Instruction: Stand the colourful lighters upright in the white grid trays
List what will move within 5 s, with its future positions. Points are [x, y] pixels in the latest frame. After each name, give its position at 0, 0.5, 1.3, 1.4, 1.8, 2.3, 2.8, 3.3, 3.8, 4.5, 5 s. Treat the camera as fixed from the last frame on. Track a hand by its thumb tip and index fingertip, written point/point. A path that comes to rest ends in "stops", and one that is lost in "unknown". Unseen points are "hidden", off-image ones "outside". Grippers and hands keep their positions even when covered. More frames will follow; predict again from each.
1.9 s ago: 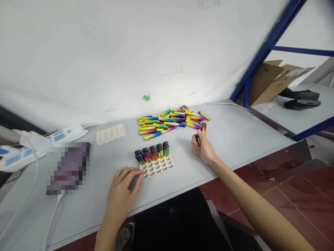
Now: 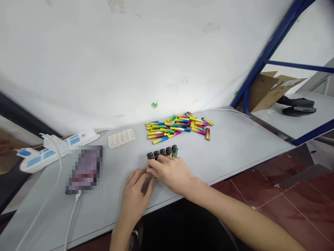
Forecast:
magenta-yellow lighter: [199, 131] [202, 132] [205, 136] [204, 138] [199, 144] [198, 143] [194, 141] [162, 164] [161, 165] stops
red-gold lighter: [208, 134] [209, 132] [208, 136] [210, 139] [210, 139] [210, 139] [210, 139] [210, 139] [210, 139] [207, 139] [184, 132]
right hand: [151, 170]/[155, 169] [204, 135]/[207, 133] [202, 133]/[201, 134] [196, 135]/[193, 140] [199, 136]/[197, 149] [199, 136]/[197, 149] [192, 142]/[192, 144] [163, 168]/[161, 162] [160, 167]/[158, 162] [205, 139]/[206, 138] [184, 126]/[185, 137]

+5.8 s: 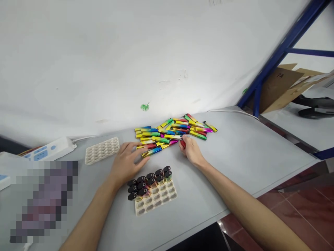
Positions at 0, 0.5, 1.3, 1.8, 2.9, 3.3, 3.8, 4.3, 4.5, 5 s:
red-gold lighter: [183, 144] [181, 148] [153, 192] stops
blue-yellow lighter: [152, 152] [152, 155] [153, 153] [157, 147] [183, 145] [181, 142] [181, 143] [181, 150] [179, 160] [162, 182]
red-gold lighter: [147, 147] [147, 147] [147, 147] hidden [149, 152] [149, 149] [148, 153] [148, 157] [147, 154] [146, 150]
left hand: [146, 156]/[146, 149] [149, 160]/[146, 158] [145, 158]/[148, 155] [150, 155]/[153, 149] [148, 157]/[151, 151] [146, 156]/[150, 147] [146, 157]/[146, 154] [146, 157]/[146, 155] [145, 155]/[146, 154] [143, 153]/[146, 148]
right hand: [183, 134]/[186, 150] [181, 143]/[185, 148] [153, 198]/[157, 192] [159, 153]/[164, 150] [184, 136]/[183, 151] [181, 135]/[184, 150] [182, 135]/[180, 150] [179, 145]/[184, 148] [179, 159]/[181, 149] [157, 195]/[163, 183]

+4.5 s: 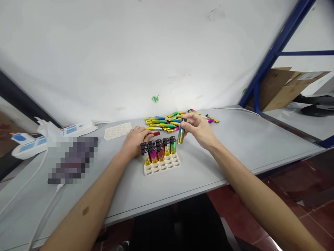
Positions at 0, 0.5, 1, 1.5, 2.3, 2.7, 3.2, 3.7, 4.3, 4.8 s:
blue-yellow lighter: [182, 132] [167, 151] stops
red-gold lighter: [154, 134] [154, 130] [152, 129] [161, 133] [184, 127] [185, 131] [184, 132] [182, 134] [175, 149] [175, 150]
silver-yellow lighter: hidden hidden hidden [155, 129] [155, 129] [155, 129] [155, 130] [153, 137] [151, 134] [157, 135]
left hand: [153, 134]/[153, 136] [151, 132]/[154, 131] [149, 133]/[153, 126] [156, 134]/[161, 132] [152, 144]/[154, 136] [152, 145]/[155, 136] [153, 138]/[153, 130] [152, 136]/[151, 136] [144, 135]/[149, 132] [151, 136]/[153, 133]
right hand: [181, 124]/[183, 121] [162, 153]/[168, 146] [164, 151]/[168, 146] [170, 136]/[167, 130] [184, 117]/[181, 130] [183, 122]/[185, 135] [182, 124]/[184, 137] [180, 123]/[183, 131] [175, 149]/[179, 144] [175, 133]/[177, 135]

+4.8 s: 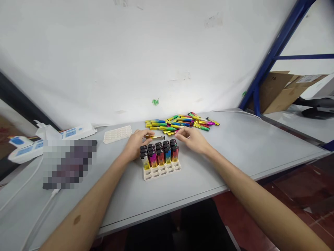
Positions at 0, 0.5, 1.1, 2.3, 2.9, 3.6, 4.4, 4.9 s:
silver-yellow lighter: [157, 137] [164, 139] [185, 135] [186, 132] [182, 137] [146, 168] stops
left hand: [151, 139]/[153, 136] [158, 141]/[158, 137] [152, 141]/[151, 139] stops
right hand: [175, 136]/[177, 137] [168, 138]/[168, 138] [181, 123]/[181, 129] [183, 122]/[189, 137] [178, 125]/[180, 136] [140, 172]/[143, 166] [161, 128]/[161, 131] [171, 126]/[174, 127]

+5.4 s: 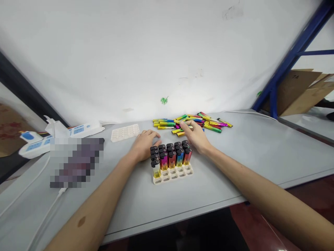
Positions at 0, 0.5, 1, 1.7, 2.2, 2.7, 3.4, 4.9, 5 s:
green-yellow lighter: [183, 128] [187, 129] [185, 134] [187, 131] [186, 130] [187, 130] [163, 165] stops

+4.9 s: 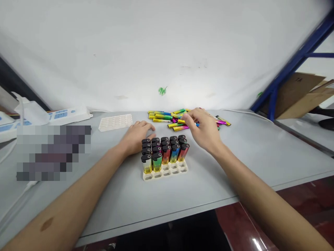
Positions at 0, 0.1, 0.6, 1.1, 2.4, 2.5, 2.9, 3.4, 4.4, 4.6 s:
silver-yellow lighter: hidden hidden hidden [194, 119] [187, 124] [187, 123] [185, 124] [185, 126] [186, 123] [196, 114]
right hand: [184, 119]/[182, 127] [184, 121]/[184, 126] [185, 128]/[186, 123] [191, 122]/[192, 121] [187, 114]/[189, 131] [187, 114]/[189, 131] [185, 113]/[187, 132] [185, 117]/[190, 132] [188, 111]/[188, 120] [204, 101]/[198, 113]

